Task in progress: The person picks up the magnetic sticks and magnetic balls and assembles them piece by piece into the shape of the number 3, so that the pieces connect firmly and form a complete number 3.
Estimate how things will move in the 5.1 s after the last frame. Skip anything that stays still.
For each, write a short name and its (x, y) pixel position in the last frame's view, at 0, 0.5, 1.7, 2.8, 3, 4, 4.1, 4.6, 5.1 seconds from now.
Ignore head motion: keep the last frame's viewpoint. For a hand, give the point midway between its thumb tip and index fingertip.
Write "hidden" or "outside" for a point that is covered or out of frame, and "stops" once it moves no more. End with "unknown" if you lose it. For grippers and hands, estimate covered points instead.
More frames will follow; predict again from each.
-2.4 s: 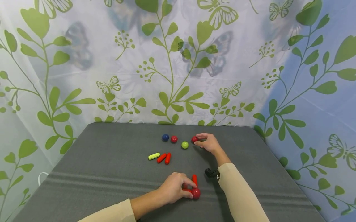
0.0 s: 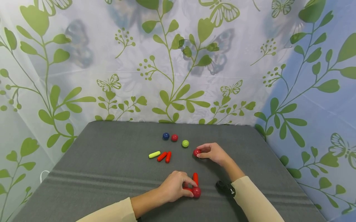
red magnetic ball: (197, 153) (198, 159) (196, 168) stops
left hand: (198, 193) (198, 193) (198, 193) (197, 189) (194, 184) (160, 151) (159, 150) (156, 150) (157, 153)
right hand: (199, 153) (200, 160) (199, 169) stops

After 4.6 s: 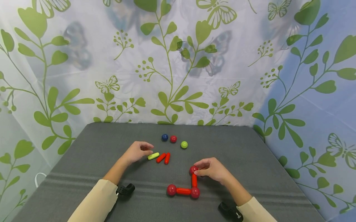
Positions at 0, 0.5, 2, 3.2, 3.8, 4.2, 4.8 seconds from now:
lime green magnetic stick: (154, 156) (154, 156) (153, 154) (168, 157) (176, 161) (182, 161) (186, 158)
left hand: (155, 151) (156, 154) (157, 155) (173, 157) (181, 159) (186, 159) (190, 156)
right hand: (197, 171) (197, 171) (197, 171) (197, 174) (196, 179) stops

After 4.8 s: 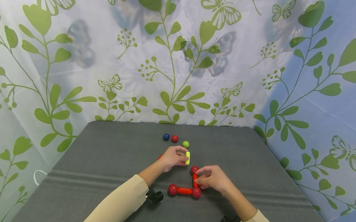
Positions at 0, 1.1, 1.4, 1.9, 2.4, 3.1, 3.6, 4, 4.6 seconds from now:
left hand: (192, 156) (197, 158) (197, 159) (198, 159) (197, 159) (188, 151) (183, 145) (187, 144) (190, 144)
right hand: (197, 179) (197, 179) (197, 179) (198, 177) (197, 170) stops

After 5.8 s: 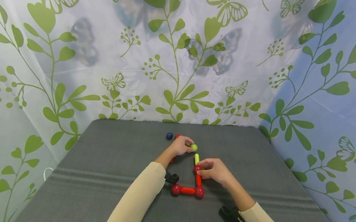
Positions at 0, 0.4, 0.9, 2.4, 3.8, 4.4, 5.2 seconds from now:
left hand: (197, 148) (198, 150) (199, 151) (196, 152) (174, 155) (171, 157) (170, 157)

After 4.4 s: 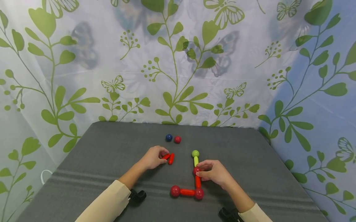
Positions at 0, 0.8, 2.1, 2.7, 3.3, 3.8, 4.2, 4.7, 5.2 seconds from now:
red magnetic stick: (165, 157) (166, 157) (171, 154) (178, 151) (183, 150) (185, 151) stops
left hand: (170, 159) (170, 158) (174, 156) (182, 153) (187, 152) (189, 153) stops

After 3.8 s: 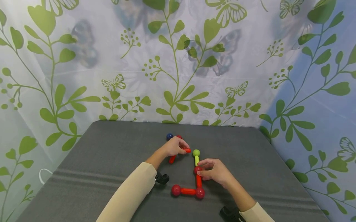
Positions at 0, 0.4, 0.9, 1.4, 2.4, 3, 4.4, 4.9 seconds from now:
left hand: (190, 152) (191, 153) (192, 154) (192, 153) (184, 145) (172, 136) stops

